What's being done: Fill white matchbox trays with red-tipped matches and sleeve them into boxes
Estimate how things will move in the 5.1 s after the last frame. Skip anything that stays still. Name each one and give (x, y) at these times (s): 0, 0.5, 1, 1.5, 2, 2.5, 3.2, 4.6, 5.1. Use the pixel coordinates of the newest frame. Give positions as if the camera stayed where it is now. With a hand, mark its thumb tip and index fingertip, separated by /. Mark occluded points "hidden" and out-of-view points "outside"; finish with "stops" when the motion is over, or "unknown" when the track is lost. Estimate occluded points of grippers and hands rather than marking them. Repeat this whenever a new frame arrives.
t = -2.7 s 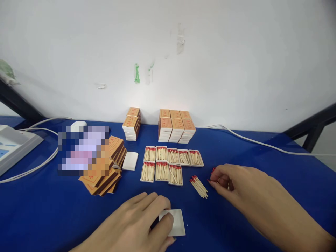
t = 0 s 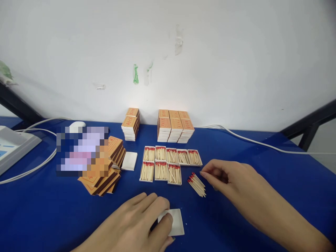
red-tipped match: hidden (209, 183) (202, 179) hidden hidden hidden hidden hidden hidden
right hand: (203, 172)/(204, 181) (210, 179)/(213, 187) (201, 174)/(205, 183) (209, 171)/(213, 179) (212, 182)/(216, 190) (212, 179)/(220, 190) (212, 177)/(219, 187) (201, 181)/(209, 191) (207, 178)/(216, 188)

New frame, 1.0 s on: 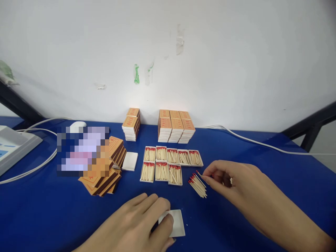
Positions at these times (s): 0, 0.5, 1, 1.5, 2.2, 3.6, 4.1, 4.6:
right hand: (202, 175)/(206, 183) (210, 172)/(214, 180) (213, 182)/(217, 191) (213, 179)/(221, 190) (212, 178)/(220, 188) (201, 181)/(210, 192) (208, 178)/(217, 189) (219, 173)/(226, 182)

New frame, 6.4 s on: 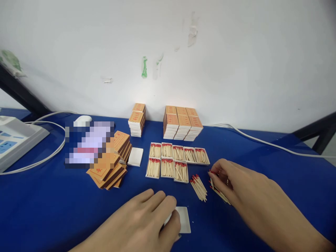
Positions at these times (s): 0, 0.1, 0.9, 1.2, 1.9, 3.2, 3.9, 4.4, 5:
red-tipped match: (212, 180) (212, 180) (211, 179) (211, 179) (210, 185) (204, 185) hidden hidden hidden
right hand: (212, 174)/(218, 184) (212, 174)/(218, 183) (214, 171)/(216, 181) (214, 169)/(216, 179) (204, 172)/(208, 184) (199, 171)/(201, 184) (195, 169)/(192, 181) (194, 169)/(192, 180) (205, 174)/(208, 181)

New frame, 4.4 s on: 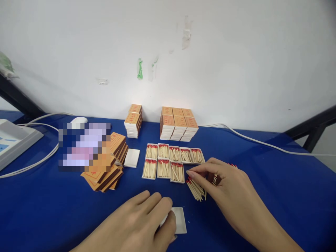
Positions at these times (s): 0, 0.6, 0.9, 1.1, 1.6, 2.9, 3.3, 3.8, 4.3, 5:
right hand: (190, 170)/(188, 180) (200, 174)/(204, 181) (205, 178)/(205, 182) (207, 178)/(208, 184) (203, 174)/(207, 182) (197, 172)/(201, 184) (202, 179)/(206, 188) (201, 176)/(206, 185) (205, 171)/(210, 178) (207, 179)/(210, 187)

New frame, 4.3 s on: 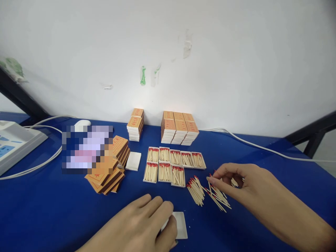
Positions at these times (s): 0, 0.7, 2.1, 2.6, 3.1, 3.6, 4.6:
red-tipped match: hidden hidden hidden (210, 186) (201, 187) (199, 185) hidden
left hand: (173, 228)/(173, 222) (175, 229)/(171, 225) (173, 228)/(171, 223) (173, 227)/(169, 224) (172, 231)/(169, 229) (173, 227)/(172, 222) (171, 223)/(171, 222)
right hand: (206, 175)/(211, 183) (208, 184)/(211, 192) (211, 190)/(213, 196) (205, 176)/(208, 184) (196, 178)/(200, 186) (194, 174)/(198, 183) (195, 168)/(200, 178)

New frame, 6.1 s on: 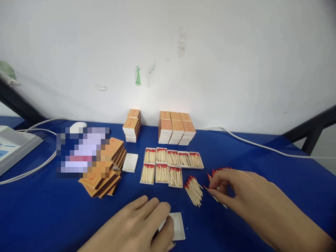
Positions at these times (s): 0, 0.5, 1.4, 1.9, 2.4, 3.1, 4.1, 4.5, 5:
red-tipped match: hidden hidden hidden hidden hidden hidden hidden (212, 189) (207, 181)
left hand: (174, 228)/(170, 224) (172, 232)/(168, 227) (169, 229)/(166, 230) (169, 231)/(166, 232) (172, 232)/(167, 230) (170, 231)/(167, 227) stops
right hand: (210, 189)/(213, 194) (205, 173)/(209, 179) (192, 176)/(197, 186) (205, 178)/(214, 185) (209, 181)/(213, 189) unknown

